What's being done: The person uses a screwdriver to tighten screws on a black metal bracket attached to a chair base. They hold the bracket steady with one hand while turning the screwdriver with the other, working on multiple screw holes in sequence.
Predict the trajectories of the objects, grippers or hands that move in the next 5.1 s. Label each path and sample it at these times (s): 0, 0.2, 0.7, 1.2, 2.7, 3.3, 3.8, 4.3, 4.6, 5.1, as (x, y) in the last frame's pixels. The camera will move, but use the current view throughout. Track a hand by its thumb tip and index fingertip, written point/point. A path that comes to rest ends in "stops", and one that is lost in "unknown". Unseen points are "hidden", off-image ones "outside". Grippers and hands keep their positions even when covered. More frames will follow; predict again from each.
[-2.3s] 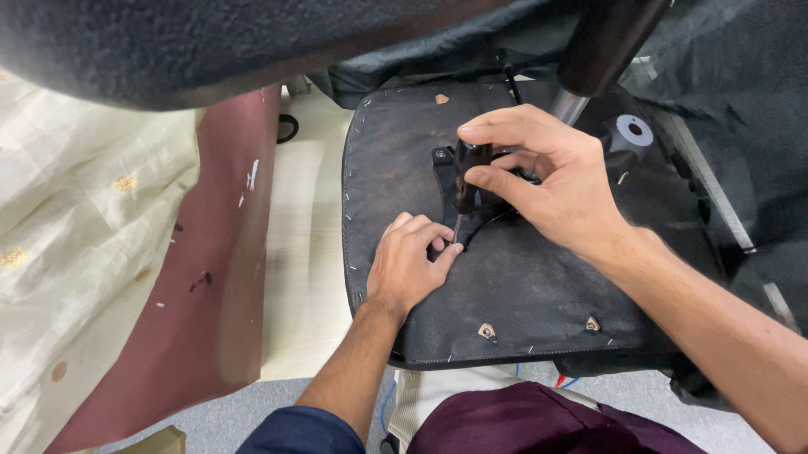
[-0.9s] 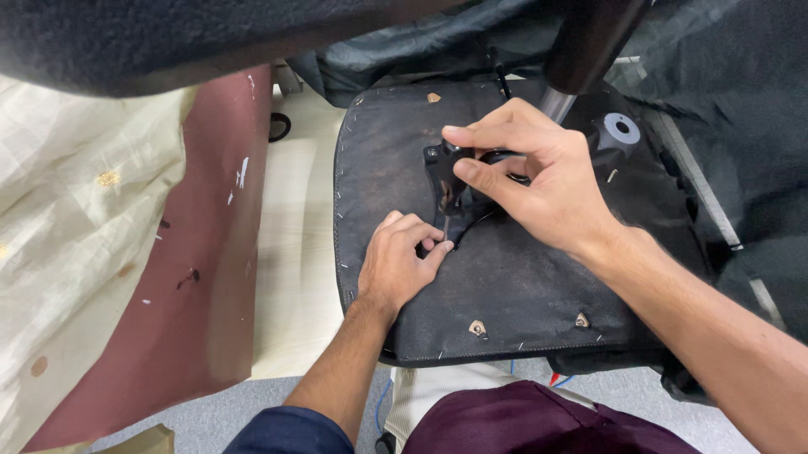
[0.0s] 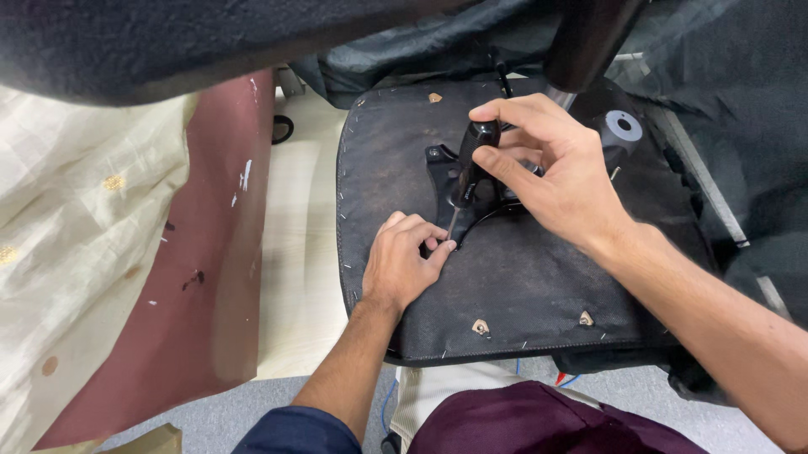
black-handled screwdriver: (468, 178) (467, 179) (462, 189) (463, 181) (457, 185) (459, 181) (452, 192) (465, 185) (460, 180) (461, 189)
right hand: (481, 161)/(476, 118) (494, 153)/(479, 119) (467, 170)/(471, 137) (477, 159)/(476, 125) (467, 166)/(466, 129) (475, 173)/(461, 124) (444, 179)/(440, 138) (472, 169)/(459, 126) (460, 173)/(460, 117) (456, 174)/(461, 133)

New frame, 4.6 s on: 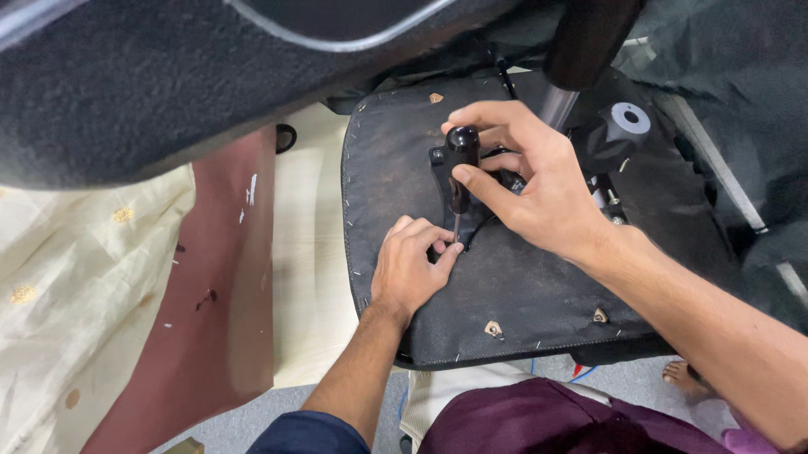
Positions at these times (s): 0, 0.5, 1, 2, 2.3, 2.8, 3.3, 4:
right hand: (460, 177)/(456, 121) (456, 178)/(459, 137) (468, 177)/(460, 133) (466, 175)/(470, 125) (473, 170)/(471, 126) (479, 168)/(462, 126) (465, 178)/(459, 130) (473, 170)/(470, 124)

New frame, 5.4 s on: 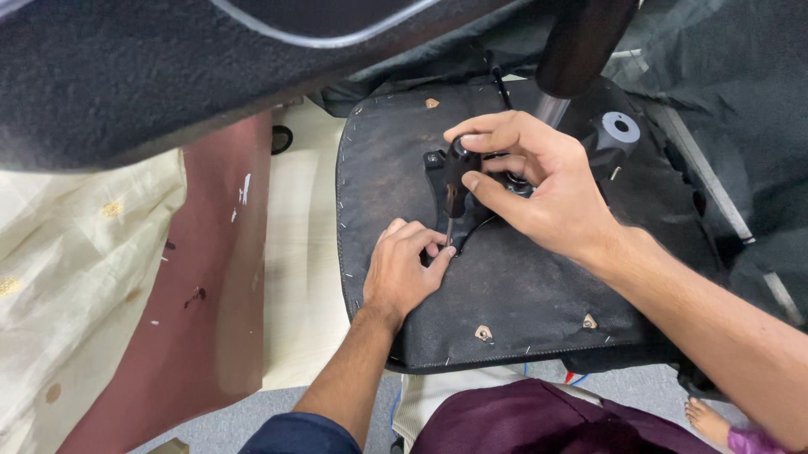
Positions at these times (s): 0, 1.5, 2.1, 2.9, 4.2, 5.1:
left hand: (450, 252)/(444, 245) (451, 252)/(445, 244) (461, 263)/(440, 225) (460, 259)/(442, 228) stops
right hand: (472, 184)/(471, 150) (462, 186)/(457, 147) (451, 184)/(452, 140) (445, 180)/(444, 135) (441, 179)/(441, 142) (441, 182)/(439, 141)

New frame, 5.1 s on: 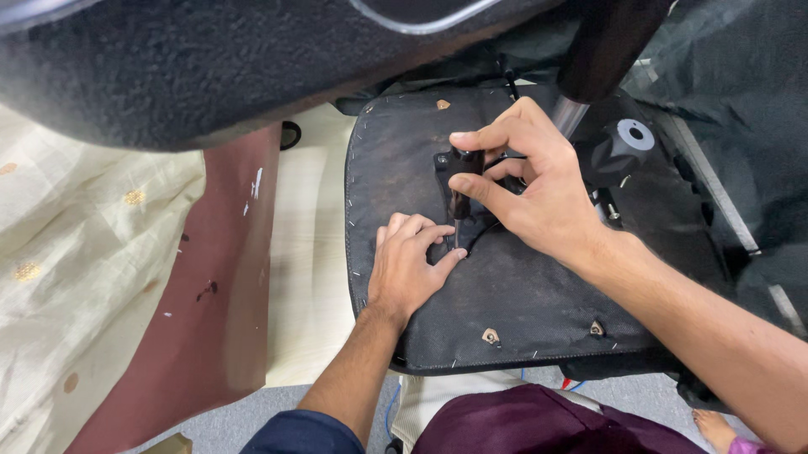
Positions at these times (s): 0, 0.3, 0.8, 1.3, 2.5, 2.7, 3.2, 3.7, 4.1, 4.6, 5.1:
black-handled screwdriver: (461, 197) (466, 193) (469, 184) (466, 192) (468, 191) (465, 192) (479, 191) (475, 196) (490, 192) (488, 191) (477, 197)
right hand: (456, 183)/(456, 142) (458, 180)/(466, 136) (476, 169)/(466, 123) (466, 177)/(462, 134) (483, 173)/(467, 129) (476, 177)/(458, 131) (492, 175)/(495, 134) (475, 183)/(480, 143) (483, 179)/(512, 130) (490, 183)/(501, 134) (484, 182)/(484, 144)

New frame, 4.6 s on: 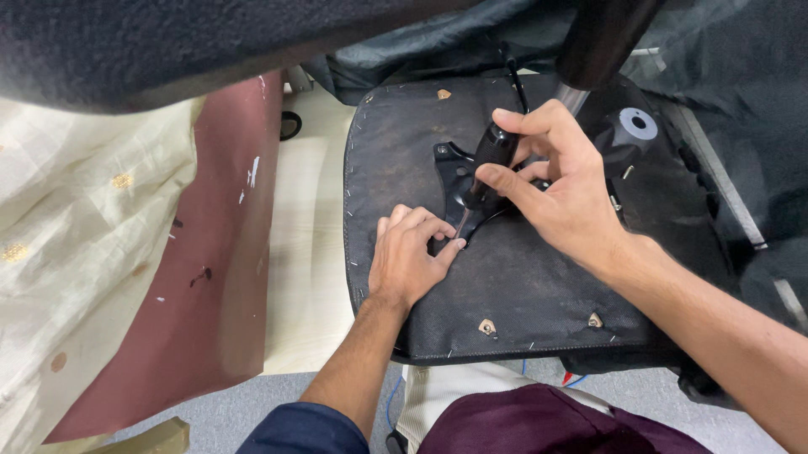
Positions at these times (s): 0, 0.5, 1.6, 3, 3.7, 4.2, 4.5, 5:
black-handled screwdriver: (482, 180) (470, 186) (661, 243) (552, 201) (534, 208) (537, 224) (538, 226) (534, 233)
small silver screw: hidden hidden hidden (508, 203) (462, 204) (433, 147) (440, 151) (441, 153)
left hand: (461, 245)/(451, 239) (461, 245)/(450, 239) (456, 245)/(447, 241) (493, 258)/(484, 209) (460, 211)/(454, 206) (436, 154)/(432, 138) (439, 153)/(434, 141) (437, 156)/(437, 147)
right hand: (485, 173)/(496, 122) (477, 170)/(478, 132) (618, 176)/(630, 182) (515, 214)/(522, 200) (507, 227)/(510, 215) (514, 245)/(507, 230) (512, 247)/(509, 236) (513, 255)/(508, 238)

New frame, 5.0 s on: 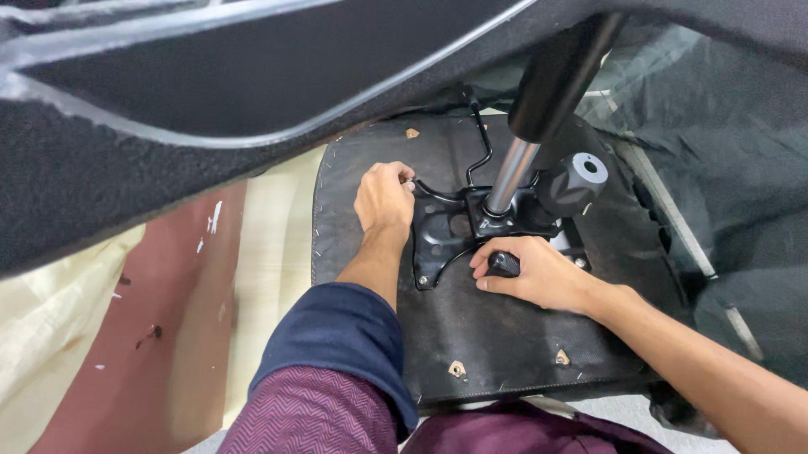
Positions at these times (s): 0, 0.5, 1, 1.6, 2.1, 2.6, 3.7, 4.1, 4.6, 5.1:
left hand: (408, 184)/(408, 176) (419, 187)/(412, 178) (415, 185)/(416, 175) (415, 175)/(406, 170) stops

